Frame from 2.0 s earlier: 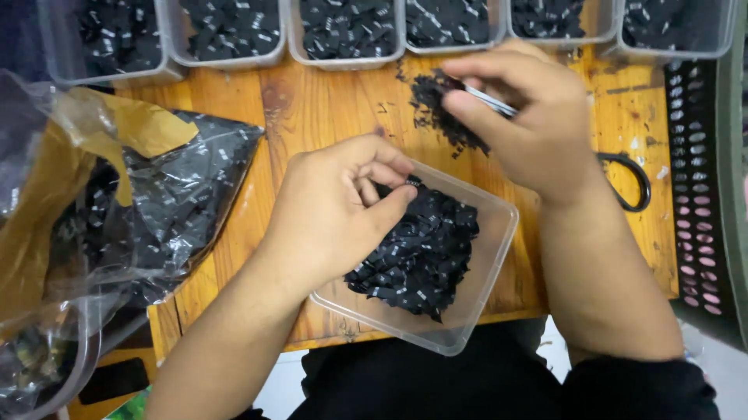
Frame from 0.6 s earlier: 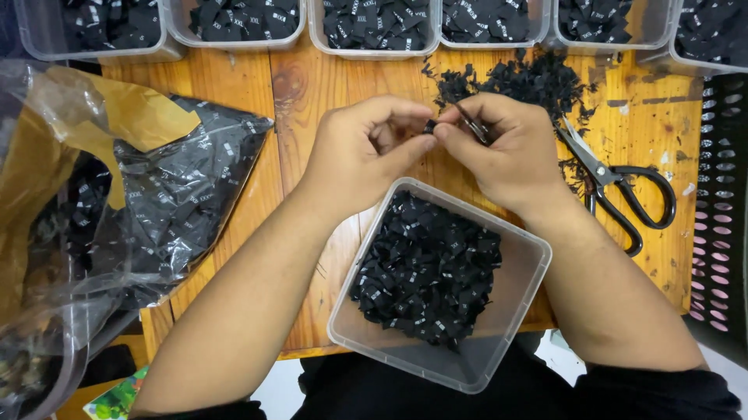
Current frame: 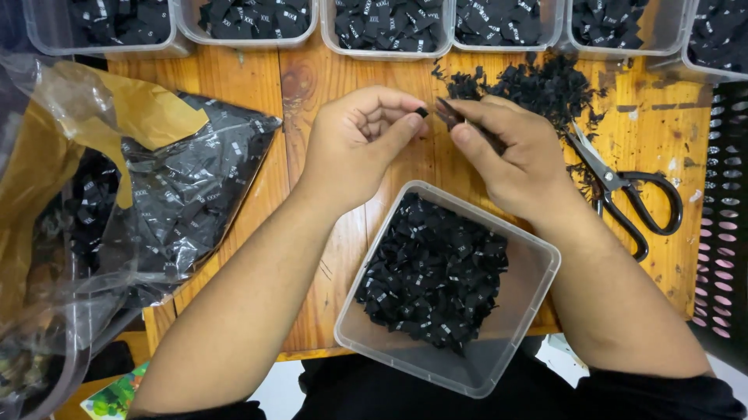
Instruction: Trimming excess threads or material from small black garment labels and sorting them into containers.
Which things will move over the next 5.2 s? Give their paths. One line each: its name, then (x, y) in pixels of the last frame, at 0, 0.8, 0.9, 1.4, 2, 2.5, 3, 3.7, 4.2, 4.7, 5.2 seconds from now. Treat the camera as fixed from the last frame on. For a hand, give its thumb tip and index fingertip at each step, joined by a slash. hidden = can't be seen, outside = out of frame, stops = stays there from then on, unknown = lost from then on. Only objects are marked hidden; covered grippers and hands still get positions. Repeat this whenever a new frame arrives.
small metal thread snips: (467, 124) (473, 127) (472, 127) (466, 132) (467, 135) stops
small black garment label: (421, 113) (430, 122) (427, 118) (425, 117) (429, 121) stops
left hand: (421, 118)/(426, 103) (427, 128)/(431, 115) (423, 125)/(424, 113) (423, 122)/(424, 112) (424, 124)/(425, 114) (424, 124)/(423, 114) (425, 125)/(424, 115) (426, 129)/(429, 117) (426, 129)/(429, 117) (429, 131)/(430, 120) (428, 133)/(429, 123)
right hand: (459, 123)/(445, 107) (465, 127)/(464, 103) (462, 130)/(463, 109) (455, 135)/(456, 116) (457, 137)/(458, 120) stops

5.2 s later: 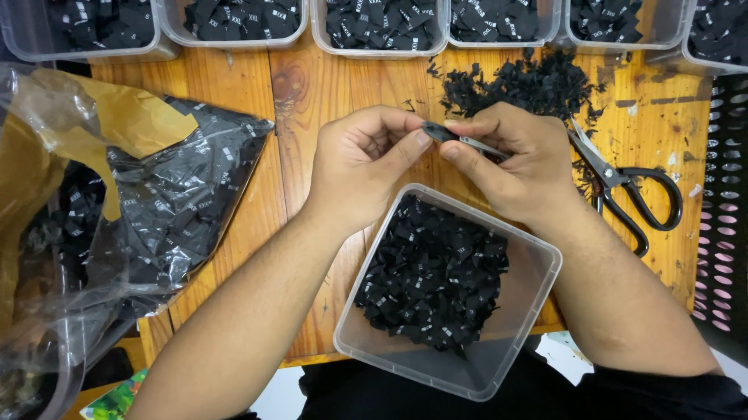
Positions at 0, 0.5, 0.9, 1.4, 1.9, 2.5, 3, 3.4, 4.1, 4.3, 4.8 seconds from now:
small metal thread snips: (465, 140) (469, 135) (481, 122) (505, 105) (484, 134) (490, 128) (480, 131) (467, 116) (453, 136) stops
small black garment label: (427, 128) (428, 126) (426, 123) (453, 108) (440, 144) (435, 136) (437, 139) (417, 113) (420, 119) (423, 120) (426, 124)
left hand: (425, 134)/(426, 125) (425, 131)/(427, 121) (417, 127)/(424, 105) (427, 151)/(452, 105) (440, 160)/(446, 111) (434, 145)/(424, 135) (437, 148)/(443, 130) (413, 121)/(416, 112) (419, 130)/(420, 119) (423, 132)/(421, 122) (426, 133)/(424, 123)
right hand: (452, 144)/(454, 126) (455, 139)/(455, 122) (465, 126)/(468, 104) (467, 122)/(466, 119) (451, 155)/(456, 156) (449, 142)/(455, 143) (445, 143)/(450, 146) (472, 125)/(441, 127) (446, 141)/(449, 155) (447, 142)/(448, 152) (445, 142)/(444, 151)

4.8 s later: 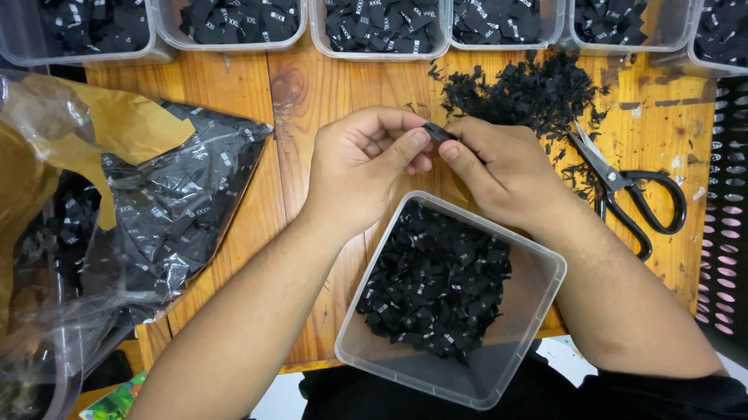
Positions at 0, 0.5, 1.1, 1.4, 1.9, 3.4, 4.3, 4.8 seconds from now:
small metal thread snips: (456, 142) (452, 142) (458, 138) (456, 139) (454, 139) (463, 127) (458, 140) (468, 122)
right hand: (446, 147)/(444, 156) (446, 146)/(452, 161) (453, 142)/(460, 161) (451, 142)/(452, 159) (448, 143)/(452, 159) (467, 125)/(454, 144) (449, 136)/(443, 151) (466, 120)/(450, 136)

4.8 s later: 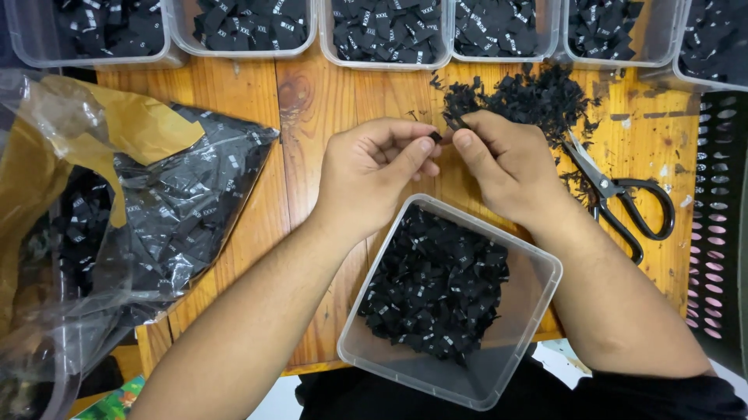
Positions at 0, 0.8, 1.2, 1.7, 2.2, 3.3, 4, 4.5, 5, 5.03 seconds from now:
small metal thread snips: (467, 131) (485, 140) (528, 105) (494, 136) (493, 135) (499, 128) stops
small black garment label: (435, 136) (440, 145) (483, 112) (446, 139) (446, 139) (453, 127) (359, 26) hidden hidden hidden
left hand: (427, 143)/(431, 132) (431, 153)/(437, 120) (429, 155)/(437, 127) (443, 156)/(438, 153) (431, 150)/(435, 142) (437, 156)/(448, 139) (382, 110)/(361, 31) (392, 114)/(388, 59) (471, 271)/(486, 260) (451, 280)/(471, 272)
right hand: (466, 128)/(449, 143) (449, 147)/(453, 145) (491, 110)/(488, 111) (456, 140)/(462, 139) (457, 139)/(457, 135) (465, 127)/(465, 123) (463, 129)/(462, 132) (463, 129)/(463, 131) (463, 128)/(464, 137) (463, 128)/(465, 137)

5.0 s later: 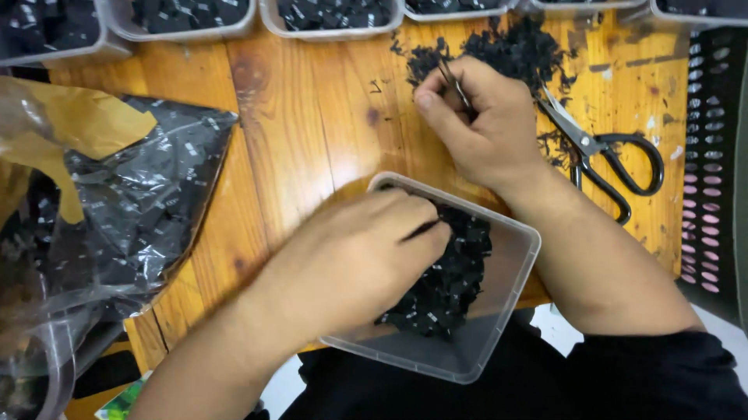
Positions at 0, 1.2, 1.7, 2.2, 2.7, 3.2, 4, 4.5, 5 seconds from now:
small metal thread snips: (457, 90) (457, 91) (464, 86) (447, 110) (441, 111) (439, 118) (427, 121) (435, 109) (433, 112)
small black garment label: hidden (456, 236) (463, 244) (400, 136) (403, 132) (405, 133) (397, 131) stops
left hand: (417, 252)/(437, 242) (445, 230)/(452, 236) (452, 227)/(458, 228) (384, 140)/(393, 141) (397, 143)/(397, 137) (391, 133)/(395, 126) (390, 127)/(391, 116) (385, 128)/(386, 117) (391, 131)/(395, 122)
right hand: (425, 93)/(429, 103) (426, 95)/(431, 104) (429, 89)/(434, 99) (408, 126)/(409, 133) (406, 138)/(413, 141) (406, 144)/(416, 144) (397, 145)/(398, 136) (407, 128)/(407, 119) (404, 129)/(403, 122)

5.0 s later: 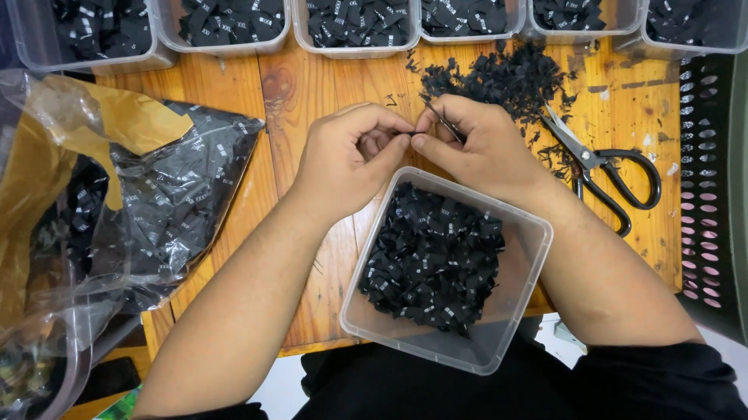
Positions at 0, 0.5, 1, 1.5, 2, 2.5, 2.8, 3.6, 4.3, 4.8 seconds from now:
small metal thread snips: (445, 123) (443, 122) (442, 122) (439, 122) (438, 123) (438, 124) (438, 125) (457, 119) (456, 115) (461, 112)

